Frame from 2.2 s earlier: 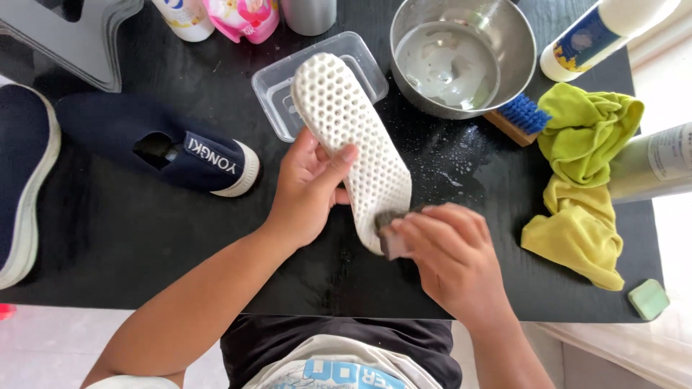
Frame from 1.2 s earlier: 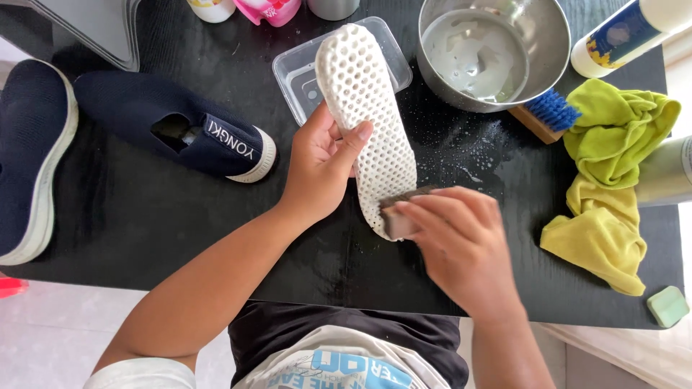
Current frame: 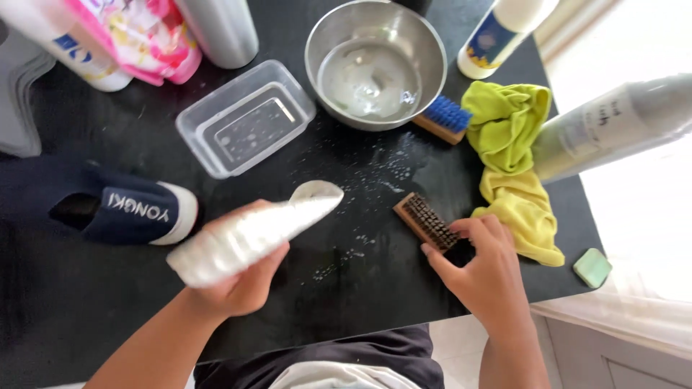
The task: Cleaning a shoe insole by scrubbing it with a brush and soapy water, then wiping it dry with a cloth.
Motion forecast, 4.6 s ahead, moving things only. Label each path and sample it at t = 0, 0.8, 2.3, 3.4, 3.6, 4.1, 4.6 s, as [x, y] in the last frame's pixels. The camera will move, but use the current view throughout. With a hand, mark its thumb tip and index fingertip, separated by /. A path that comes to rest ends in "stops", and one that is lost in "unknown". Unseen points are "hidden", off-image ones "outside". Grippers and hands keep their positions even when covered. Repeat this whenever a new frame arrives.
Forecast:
white perforated shoe insole: [263, 230] [303, 215] [131, 177] [168, 177] [186, 180] [273, 194] [303, 205]
wooden brush with dark bristles: [428, 225] [404, 222] stops
lime green cloth: [506, 124] [506, 134] [341, 214] [287, 314] [351, 272] [315, 306] [550, 144]
left hand: [282, 247]/[281, 215] [290, 290]/[311, 289] [140, 237]/[137, 221] [161, 232]/[173, 216] [177, 242]/[194, 220] [264, 261]/[275, 239] [295, 261]/[301, 245]
right hand: [428, 249]/[450, 232] [512, 179]/[558, 164] [357, 204]/[357, 185] [238, 347]/[240, 304] [330, 308]/[311, 260] [306, 342]/[269, 311] [555, 164]/[603, 128]

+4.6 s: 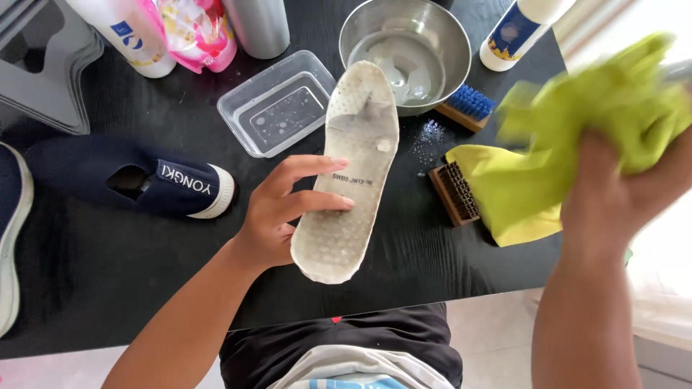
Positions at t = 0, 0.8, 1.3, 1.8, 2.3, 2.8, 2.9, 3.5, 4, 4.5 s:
white perforated shoe insole: [351, 171] [350, 211] [353, 217] [347, 223] [334, 236] [369, 177] [361, 183] [321, 225] [347, 269] [343, 225]
lime green cloth: [578, 124] [511, 115] stops
yellow cloth: [514, 211] [514, 190] [401, 188] [402, 176] [355, 201] [334, 227] [333, 223] [365, 217] [327, 219] [397, 309]
left hand: [343, 221]/[348, 207] [290, 234]/[355, 247] [338, 274]/[353, 215] [326, 264]/[336, 223] [314, 267]/[321, 230] [312, 269]/[317, 232] [311, 269]/[315, 237] [319, 268]/[309, 213] [289, 193]/[333, 156] [342, 202]/[352, 164]
right hand: [587, 137]/[634, 102] [546, 187]/[554, 182] [414, 190]/[428, 177] [411, 186]/[409, 186] [375, 209]/[369, 196] [374, 218]/[356, 205] [363, 213]/[351, 204] [395, 208]/[387, 183] [331, 239]/[314, 223] [388, 339]/[401, 337]

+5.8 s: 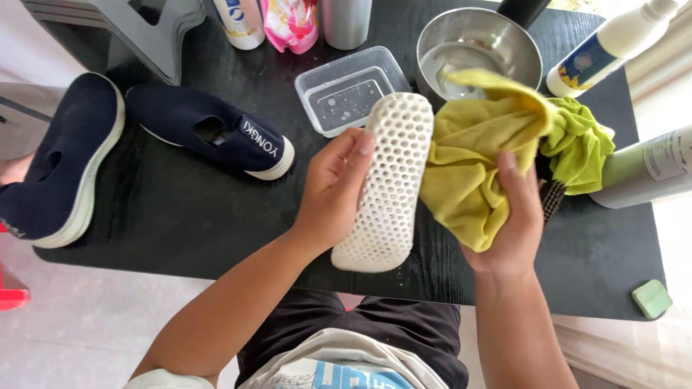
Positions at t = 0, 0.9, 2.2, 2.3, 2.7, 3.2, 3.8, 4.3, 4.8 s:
white perforated shoe insole: [389, 184] [373, 179] [381, 145] [403, 149] [376, 173] [380, 252] [399, 237] [396, 220] [411, 207]
yellow cloth: [481, 160] [518, 211] [432, 261] [509, 281] [548, 210] [383, 195] [392, 195] [465, 287] [642, 252]
left hand: [368, 142]/[379, 167] [344, 145]/[352, 165] [316, 96]/[335, 88] [317, 104]/[338, 97] [321, 143]/[335, 153] [334, 197]/[335, 183] [358, 170]/[354, 166] [353, 159]/[348, 161] [365, 221]/[367, 208]
right hand: [508, 156]/[510, 114] [561, 196]/[566, 193] [465, 272]/[459, 250] [557, 271]/[541, 250] [638, 239]/[618, 189] [355, 218]/[343, 192] [393, 213]/[362, 194] [466, 329]/[448, 309] [640, 266]/[642, 252]

